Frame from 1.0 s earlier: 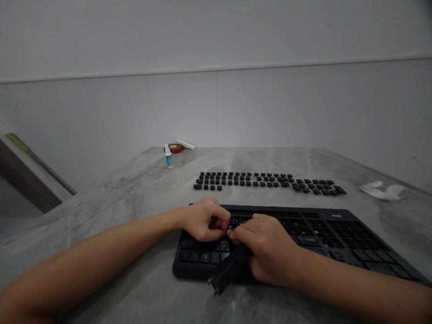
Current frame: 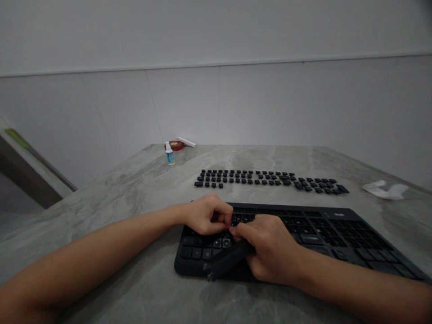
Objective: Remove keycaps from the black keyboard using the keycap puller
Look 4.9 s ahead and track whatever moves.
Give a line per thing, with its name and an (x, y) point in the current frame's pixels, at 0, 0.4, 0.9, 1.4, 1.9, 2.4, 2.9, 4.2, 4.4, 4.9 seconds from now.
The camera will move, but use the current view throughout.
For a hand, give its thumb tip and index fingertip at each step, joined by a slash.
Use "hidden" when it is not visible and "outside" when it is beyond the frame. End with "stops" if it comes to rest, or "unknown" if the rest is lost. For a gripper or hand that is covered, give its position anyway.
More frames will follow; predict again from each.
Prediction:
black keycap puller: (231, 257) (230, 237) (235, 222) (228, 238) (233, 228) (229, 237) (235, 221) (257, 221) (257, 294) (253, 289)
black keycap: (235, 226) (235, 226) (235, 226) (235, 226) (235, 226) (235, 226) (235, 226) (235, 226) (235, 226) (260, 184)
left hand: (226, 230)/(225, 233) (226, 230)/(224, 230) (220, 230)/(217, 226) (220, 229)/(221, 233) (220, 232)/(216, 227) (221, 229)/(223, 233) (223, 230)/(233, 238) (229, 225)/(234, 231) (232, 221)/(236, 227) (256, 182)/(256, 184)
right hand: (251, 251)/(238, 244) (245, 238)/(245, 243) (243, 232)/(243, 238) (245, 240)/(241, 241) (243, 236)/(244, 241) (247, 240)/(244, 243) (239, 231)/(237, 236) (255, 233)/(252, 235) (254, 279)/(250, 272) (249, 286)/(245, 270)

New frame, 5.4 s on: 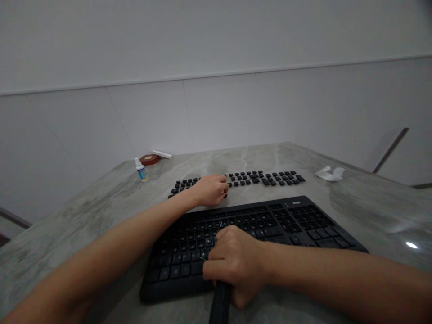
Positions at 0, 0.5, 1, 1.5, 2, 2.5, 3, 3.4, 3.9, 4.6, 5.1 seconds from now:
black keycap: (225, 194) (220, 199) (218, 194) (218, 192) (216, 186) (208, 180) (206, 195) stops
left hand: (223, 193)/(223, 194) (220, 201)/(224, 200) (219, 198)/(223, 196) (223, 196)/(219, 194) (220, 190)/(220, 180) (209, 183)/(206, 182) (205, 198)/(206, 197) (204, 198)/(207, 195) (203, 197)/(206, 194) stops

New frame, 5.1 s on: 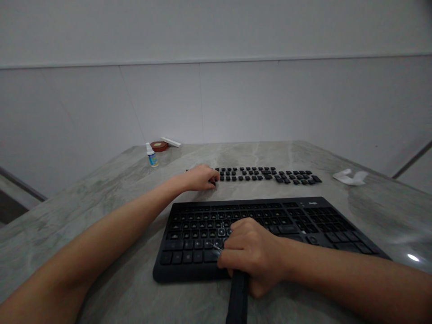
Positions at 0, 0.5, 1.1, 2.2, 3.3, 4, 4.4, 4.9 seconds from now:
black keycap puller: (239, 291) (239, 291) (239, 290) (237, 285) (243, 202) (237, 217) stops
left hand: (212, 186)/(217, 184) (214, 183)/(217, 182) (212, 185)/(217, 183) (201, 220)/(211, 221) (200, 244)/(220, 239) stops
right hand: (235, 276)/(228, 272) (235, 278)/(228, 272) (235, 278)/(228, 271) (234, 276)/(226, 267) (230, 225)/(233, 222) (235, 227)/(233, 226) stops

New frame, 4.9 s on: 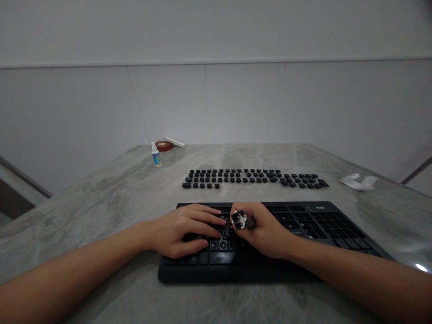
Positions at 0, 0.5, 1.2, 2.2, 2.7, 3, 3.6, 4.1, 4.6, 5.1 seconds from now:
black keycap puller: (244, 221) (243, 221) (247, 247) (247, 276) (248, 264) (241, 242) (234, 231) (229, 232) (230, 239) (228, 244)
right hand: (238, 229)/(240, 230) (238, 231)/(240, 232) (243, 246)/(235, 243) (243, 261)/(240, 252) (246, 253)/(243, 247) (240, 239)/(229, 235) (241, 236)/(230, 236) (241, 237)/(238, 240) (241, 241)/(238, 243) (241, 241)/(240, 246)

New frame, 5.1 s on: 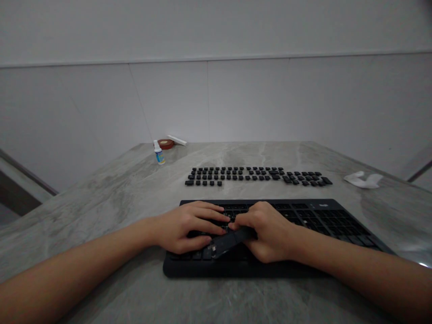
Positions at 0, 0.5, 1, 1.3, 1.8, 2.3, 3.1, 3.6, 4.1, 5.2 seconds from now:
black keycap puller: (232, 240) (227, 252) (238, 212) (237, 208) (237, 203) (238, 205) (239, 205) (237, 210) (238, 206) (237, 200)
left hand: (211, 243)/(228, 238) (211, 242)/(229, 238) (211, 242)/(234, 234) (213, 249)/(239, 236) (233, 233)/(233, 239) stops
right hand: (245, 237)/(244, 242) (248, 249)/(238, 240) (236, 224)/(240, 231) (239, 223)/(231, 226) (241, 224)/(238, 228) (239, 228)/(236, 232) (239, 227)/(236, 231) (240, 229)/(237, 233) (239, 227)/(237, 230) (239, 225)/(238, 225)

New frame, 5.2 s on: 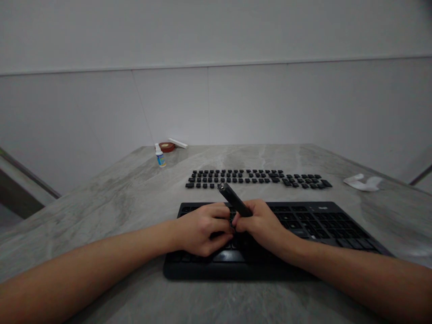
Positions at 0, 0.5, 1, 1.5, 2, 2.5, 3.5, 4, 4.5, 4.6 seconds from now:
black keycap puller: (236, 202) (238, 205) (236, 210) (237, 208) (252, 203) (266, 190) (263, 196) stops
black keycap: hidden hidden hidden hidden (238, 230) (237, 208) (228, 188) (226, 186) stops
left hand: (232, 235)/(231, 242) (217, 238)/(234, 239) (216, 235)/(233, 231) (234, 237)/(233, 240) (236, 238)/(236, 236) (230, 218)/(239, 210) (229, 191)/(228, 190) (226, 189)/(227, 185) (226, 188)/(229, 181) (226, 188)/(228, 182)
right hand: (238, 227)/(237, 228) (238, 228)/(239, 230) (239, 229)/(237, 231) (239, 229)/(235, 232) (244, 224)/(242, 227) (249, 207)/(248, 209) (244, 210)/(245, 216) stops

